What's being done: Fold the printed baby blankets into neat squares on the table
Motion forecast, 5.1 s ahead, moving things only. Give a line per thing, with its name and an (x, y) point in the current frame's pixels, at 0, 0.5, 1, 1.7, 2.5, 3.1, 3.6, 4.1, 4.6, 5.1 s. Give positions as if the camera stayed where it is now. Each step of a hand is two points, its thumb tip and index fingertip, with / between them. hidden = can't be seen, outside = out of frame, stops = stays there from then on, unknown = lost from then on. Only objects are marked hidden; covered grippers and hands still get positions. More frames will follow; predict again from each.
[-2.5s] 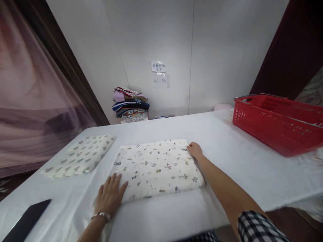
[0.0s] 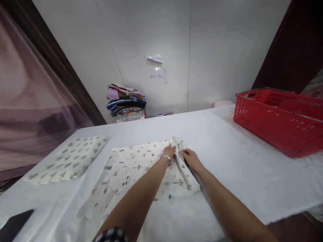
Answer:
right hand: (181, 152)/(180, 154) (188, 152)/(185, 153) (182, 143)/(183, 145) (183, 151)/(187, 148) (195, 177)/(196, 181) (194, 172)/(195, 176) (189, 163)/(191, 166) (187, 156)/(188, 160) (188, 160)/(191, 163) (188, 153)/(188, 155)

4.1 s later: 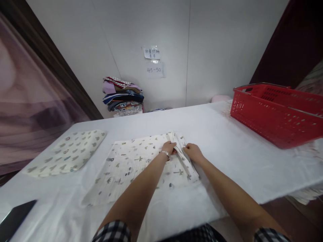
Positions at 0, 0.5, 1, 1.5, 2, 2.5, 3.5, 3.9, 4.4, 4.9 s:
white baby blanket with small multicolored prints: (144, 164) (144, 164) (144, 165) (144, 164) (144, 164) (156, 163) (156, 169) (156, 165) stops
left hand: (176, 143)/(175, 145) (176, 145)/(176, 145) (177, 144)/(176, 145) (179, 140)/(179, 143) (177, 140)/(178, 140) (136, 144)/(137, 142) (114, 151)/(111, 152) (116, 154)/(119, 152) (114, 146)/(116, 149) (113, 146)/(115, 148)
right hand: (185, 149)/(186, 152) (186, 152)/(189, 155) (185, 146)/(186, 148) (182, 145)/(183, 148) (185, 143)/(185, 145) (183, 141)/(183, 140) (179, 138)/(181, 139) stops

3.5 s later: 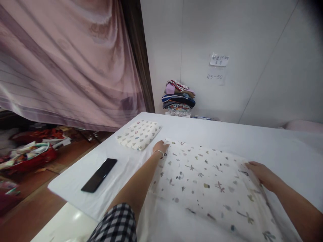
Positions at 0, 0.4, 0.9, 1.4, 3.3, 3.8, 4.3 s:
white baby blanket with small multicolored prints: (204, 184) (206, 180) (205, 181) (206, 180) (196, 173) stops
left hand: (167, 144)/(165, 145) (170, 148)/(172, 148) (168, 140)/(169, 143) (168, 140)/(167, 142) (159, 158)/(156, 155) (152, 164)/(150, 160) (152, 164)/(148, 161)

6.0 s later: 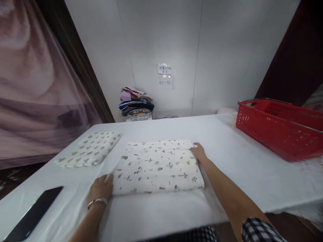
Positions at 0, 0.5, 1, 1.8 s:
left hand: (112, 175)/(107, 176) (111, 175)/(108, 176) (110, 176)/(108, 177) (134, 160)/(128, 155)
right hand: (190, 149)/(193, 143) (189, 142)/(193, 140) (190, 143)/(191, 139) (178, 154)/(181, 146)

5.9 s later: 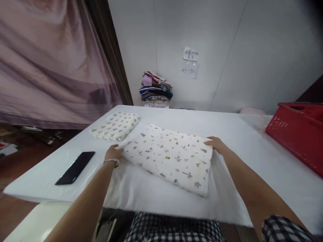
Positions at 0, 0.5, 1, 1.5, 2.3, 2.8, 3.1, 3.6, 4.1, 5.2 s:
white baby blanket with small multicolored prints: (171, 156) (183, 160) (180, 156) (177, 149) (173, 149) (174, 151) (173, 154) (172, 156) (172, 155) (172, 157)
right hand: (205, 144)/(205, 140) (210, 146)/(211, 144) (199, 141)/(199, 140) (201, 143)/(203, 142) (203, 165)/(201, 156) (205, 166)/(204, 156) (208, 167)/(208, 158) (180, 204)/(174, 202) (165, 192)/(162, 191) (164, 202)/(159, 201)

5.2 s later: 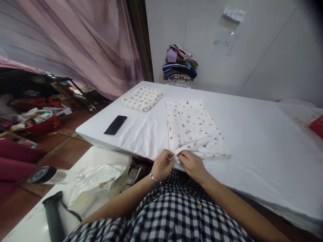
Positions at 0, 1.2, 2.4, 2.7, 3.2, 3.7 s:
left hand: (172, 161)/(173, 158) (175, 159)/(175, 160) (174, 159)/(178, 156) (175, 158)/(178, 154) stops
right hand: (181, 160)/(177, 158) (208, 157)/(203, 153) (227, 147)/(230, 150) (227, 146)/(229, 145) (229, 139)/(228, 137) (225, 146)/(227, 144)

